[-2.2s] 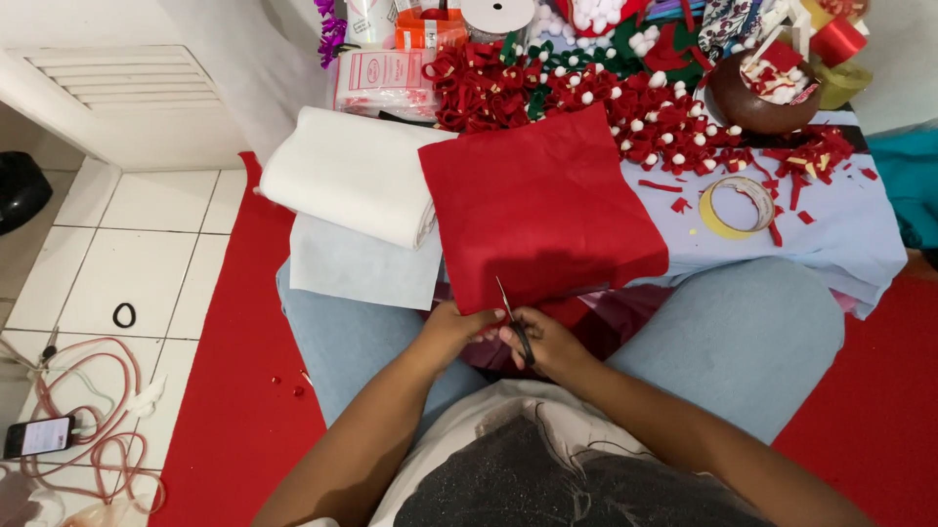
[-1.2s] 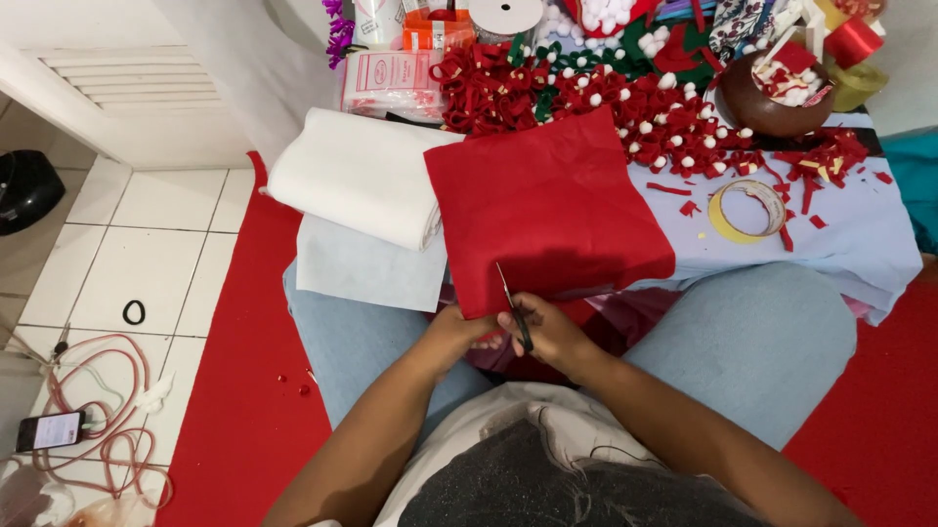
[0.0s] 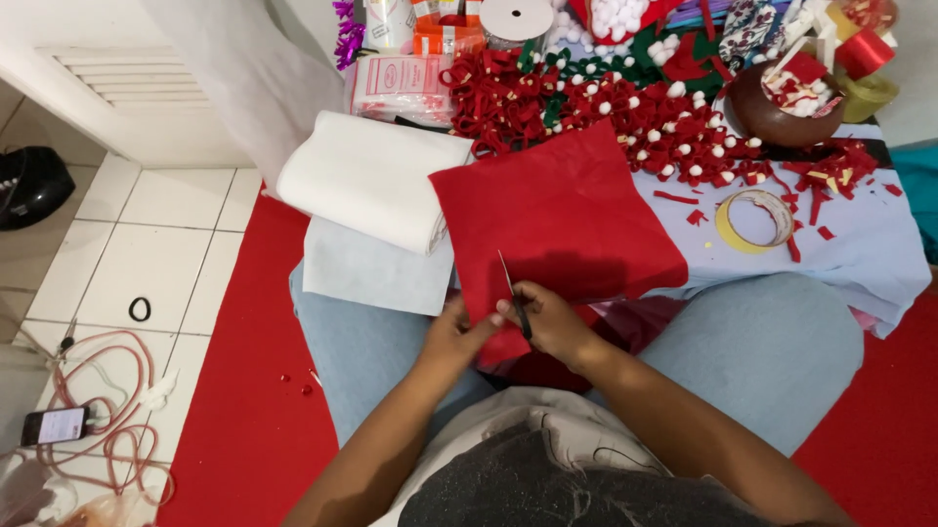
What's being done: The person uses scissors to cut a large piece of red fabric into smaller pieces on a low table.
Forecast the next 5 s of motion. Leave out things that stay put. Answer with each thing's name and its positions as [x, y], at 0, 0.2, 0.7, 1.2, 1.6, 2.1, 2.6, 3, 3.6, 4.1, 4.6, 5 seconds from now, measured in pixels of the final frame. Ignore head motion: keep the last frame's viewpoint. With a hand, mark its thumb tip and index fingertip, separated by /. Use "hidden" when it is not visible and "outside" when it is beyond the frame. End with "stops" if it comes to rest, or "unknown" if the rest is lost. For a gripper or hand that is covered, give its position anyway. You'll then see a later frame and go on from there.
black-handled scissors: [516, 299] [525, 309] [528, 316] [527, 316] [525, 306] [520, 304] [516, 298] [513, 306] [510, 307] [501, 286] [496, 289] [493, 292]
large red fabric sheet: [554, 222] [558, 224] [558, 230] [555, 231] [558, 234] [557, 231] [559, 231] [559, 234] [562, 239] stops
left hand: [507, 318]/[495, 303] [490, 307]/[454, 252] [493, 304]/[466, 252] [495, 307]/[465, 251] [499, 315]/[468, 255] [500, 320]/[468, 260] [480, 286]/[464, 237] [479, 280]/[469, 224] [472, 278]/[459, 227] [470, 287]/[447, 229] [468, 296]/[435, 244] [465, 305]/[433, 251]
right hand: [496, 301]/[499, 307] [509, 311]/[513, 316] [515, 320]/[518, 323] [515, 326]/[517, 321] [509, 310]/[513, 316] [501, 309]/[503, 311] [500, 306]/[503, 309] [497, 313]/[500, 313] [494, 315]/[497, 309] [487, 293]/[489, 297] [483, 294]/[486, 302] [479, 295]/[483, 304]

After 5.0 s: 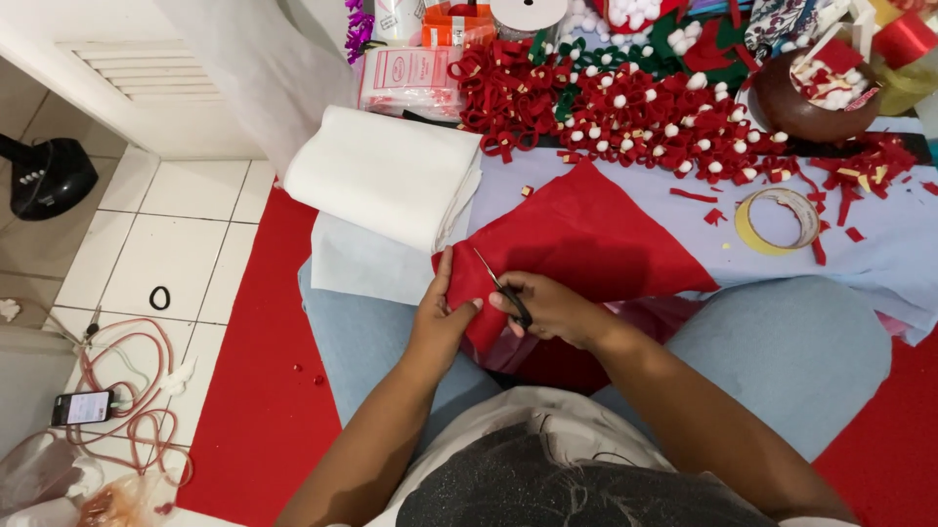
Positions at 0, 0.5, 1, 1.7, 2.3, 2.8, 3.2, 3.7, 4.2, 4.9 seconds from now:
black-handled scissors: [504, 290] [504, 290] [503, 298] [645, 209] outside [682, 201] [650, 215] [739, 170] [717, 176] [640, 218]
large red fabric sheet: [580, 242] [584, 242] [584, 239] [561, 233] [543, 136] [560, 131] stops
red fabric strip: hidden [466, 305] [470, 309] [497, 334] [499, 334] [530, 289] [595, 264] [593, 242] [563, 182] [529, 210]
left hand: [476, 303]/[444, 248] [477, 312]/[444, 257] [473, 326]/[448, 271] [498, 344]/[523, 338] [495, 341]/[514, 339] [535, 306]/[551, 269] [592, 288]/[590, 195] [520, 281]/[525, 263] [462, 149]/[460, 156] [587, 258]/[592, 261]
right hand: [489, 293]/[493, 302] [491, 298]/[494, 301] [498, 322]/[498, 312] [634, 228]/[649, 196] outside [654, 211]/[677, 176] [613, 236]/[646, 194] [692, 183]/[745, 150] [677, 196]/[724, 148] [607, 244]/[631, 197]

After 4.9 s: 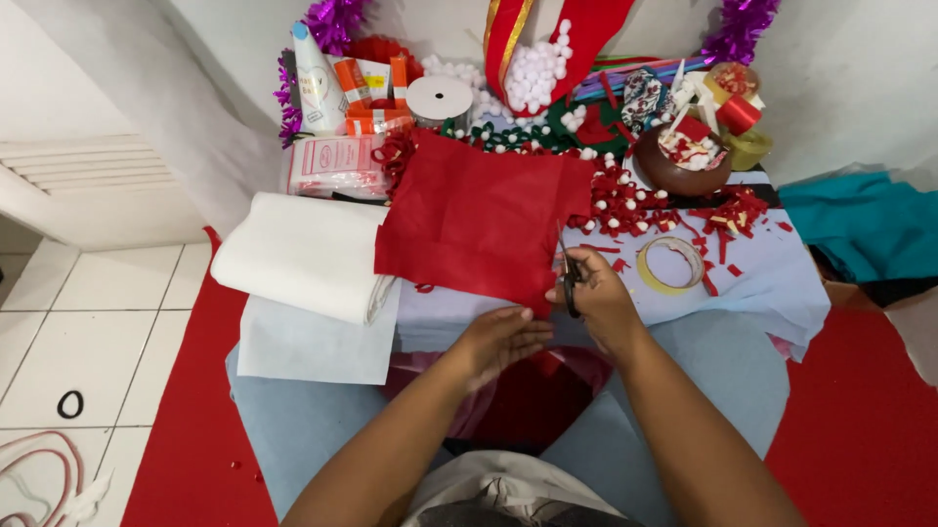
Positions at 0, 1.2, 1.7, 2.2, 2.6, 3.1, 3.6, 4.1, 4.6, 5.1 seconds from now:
black-handled scissors: [567, 274] [575, 225] [522, 280] [519, 276] [519, 277] [519, 277] [523, 274] [527, 270] stops
red fabric strip: [469, 271] [472, 237] [463, 228] [465, 231] [465, 231] [466, 232] [467, 233] [473, 240] stops
left hand: [525, 312]/[531, 314] [467, 231]/[483, 245] [444, 223]/[466, 223] [450, 228]/[471, 222] [450, 227]/[471, 223] [450, 233]/[467, 228] [462, 228]/[483, 220] [486, 258]/[490, 251] [488, 256]/[491, 253] [491, 259]/[496, 257]
right hand: [540, 299]/[558, 255] [552, 241]/[572, 207] [504, 293]/[512, 279] [504, 284]/[507, 279] [503, 285]/[508, 279] [500, 288]/[509, 279] [505, 282]/[510, 276] [510, 277]/[516, 273] [507, 278]/[514, 272] [514, 270]/[518, 267]

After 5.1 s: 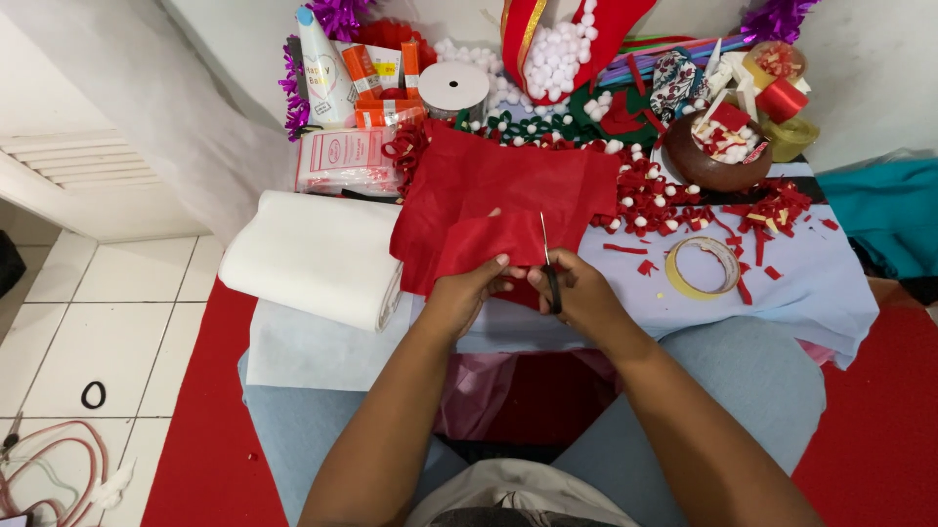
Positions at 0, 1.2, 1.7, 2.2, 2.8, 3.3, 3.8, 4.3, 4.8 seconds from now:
black-handled scissors: [550, 268] [543, 277] [593, 249] [610, 244] [595, 247] [540, 295] stops
red fabric strip: [491, 242] [480, 233] [493, 243] [509, 256] [500, 246] [482, 246] stops
left hand: [505, 262]/[510, 259] [484, 250]/[491, 238] [485, 249]/[501, 247] [514, 275]/[519, 281] [498, 258]/[508, 264] [487, 255]/[492, 251] [498, 264]/[491, 257] [493, 258]/[490, 252] [492, 259]/[491, 255]
right hand: [530, 274]/[534, 269] [522, 291]/[530, 283] [549, 266]/[577, 235] [571, 259]/[603, 226] [564, 259]/[581, 230] [516, 316]/[526, 291] [512, 314]/[523, 298] stops

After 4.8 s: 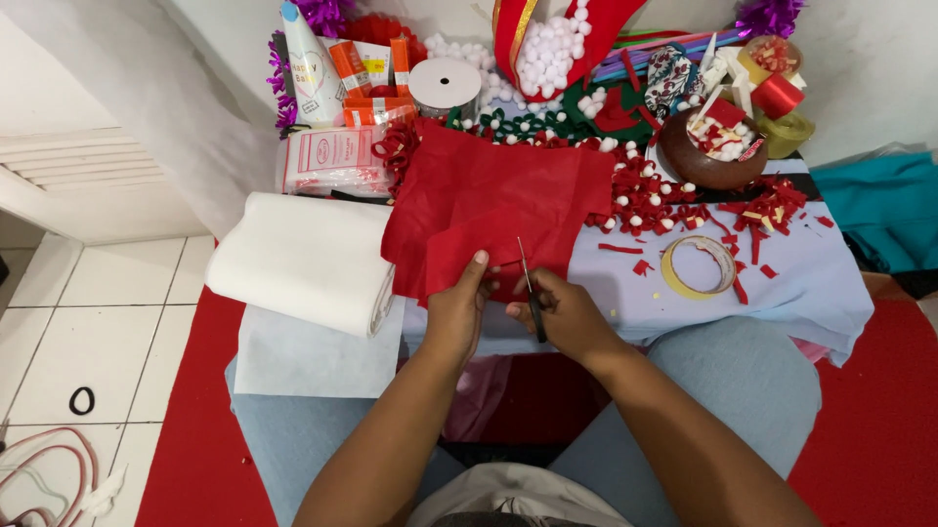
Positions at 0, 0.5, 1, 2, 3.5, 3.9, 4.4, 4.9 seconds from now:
black-handled scissors: [531, 293] [530, 290] [529, 290] [536, 282] [537, 274] stops
left hand: [487, 257]/[487, 253] [486, 255]/[486, 251] [485, 252]/[483, 248] [496, 256]/[494, 245] [497, 258]/[495, 238] stops
right hand: [508, 309]/[516, 294] [506, 307]/[516, 294] [507, 308]/[516, 294] [508, 300]/[519, 286] [508, 290]/[520, 281] stops

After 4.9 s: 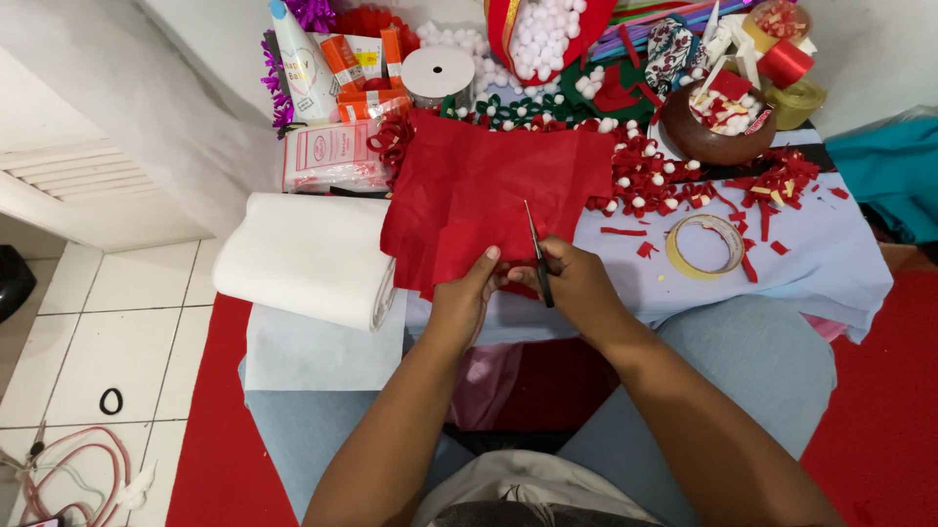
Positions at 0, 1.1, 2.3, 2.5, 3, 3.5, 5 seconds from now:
black-handled scissors: [539, 256] [667, 200] [624, 246] [614, 254] [631, 228] [566, 262] [537, 275]
red fabric strip: [484, 243] [471, 228] [472, 224] [472, 227] [469, 229] [471, 229] [468, 221]
left hand: [500, 245]/[497, 226] [465, 230]/[476, 230] [438, 233]/[469, 224] [438, 233]/[475, 223] [465, 237]/[479, 228] [477, 239]/[473, 232] [476, 228]/[481, 234]
right hand: [508, 274]/[522, 270] [621, 214]/[654, 179] [587, 279]/[611, 236] [593, 286]/[612, 236] [599, 243]/[627, 207] [554, 283]/[555, 229] [526, 289]/[533, 268]

